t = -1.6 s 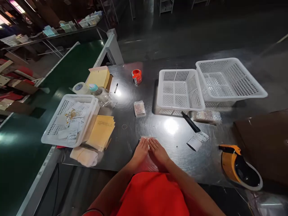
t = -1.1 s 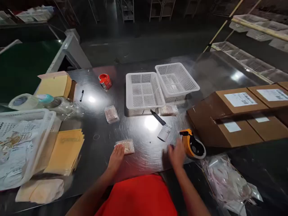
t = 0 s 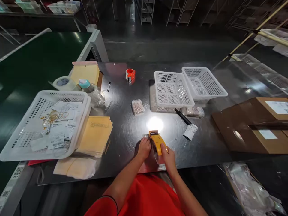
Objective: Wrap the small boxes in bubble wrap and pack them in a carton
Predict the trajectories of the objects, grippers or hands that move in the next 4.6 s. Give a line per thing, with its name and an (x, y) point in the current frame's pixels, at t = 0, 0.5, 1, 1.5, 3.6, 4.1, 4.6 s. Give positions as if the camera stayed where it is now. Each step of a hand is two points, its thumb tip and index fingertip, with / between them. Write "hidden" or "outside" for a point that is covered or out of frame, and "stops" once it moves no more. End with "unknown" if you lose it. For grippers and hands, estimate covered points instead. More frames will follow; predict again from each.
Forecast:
bubble-wrapped small box: (148, 140) (152, 137) (155, 141) (154, 133) hidden (170, 127) (184, 135)
orange tape dispenser: (158, 145) (158, 147) (160, 168) (165, 154) hidden hidden (242, 146)
left hand: (149, 143)/(151, 145) (145, 142)/(148, 130) (149, 144)/(153, 134) (148, 136)/(151, 125) unknown
right hand: (162, 143)/(161, 150) (161, 146)/(158, 152) (164, 169)/(159, 172) (166, 156)/(161, 161) unknown

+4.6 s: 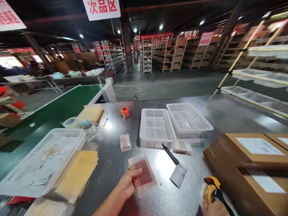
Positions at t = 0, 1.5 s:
bubble-wrapped small box: (142, 172) (135, 183)
orange tape dispenser: (214, 193) (196, 178)
left hand: (143, 170)/(142, 166) (132, 173)/(134, 171)
right hand: (200, 187)/(201, 187) (139, 181)/(138, 180)

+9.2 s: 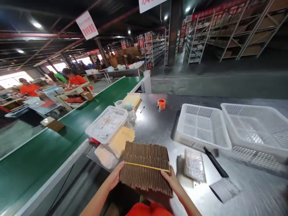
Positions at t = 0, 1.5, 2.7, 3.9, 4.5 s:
bundle of flattened cartons: (146, 167) (144, 173) (142, 174) (143, 171) (142, 170)
left hand: (124, 160)/(129, 162) (131, 169)/(126, 149) (159, 181)/(161, 168) (157, 171)/(159, 167) (166, 174)/(157, 170)
right hand: (163, 168)/(164, 161) (171, 170)/(169, 167) (165, 180)/(165, 178) (163, 172)/(166, 179) (168, 179)/(166, 173)

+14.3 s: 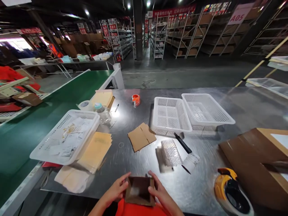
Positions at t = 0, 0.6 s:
right hand: (150, 187)/(148, 172) (149, 190)/(149, 184)

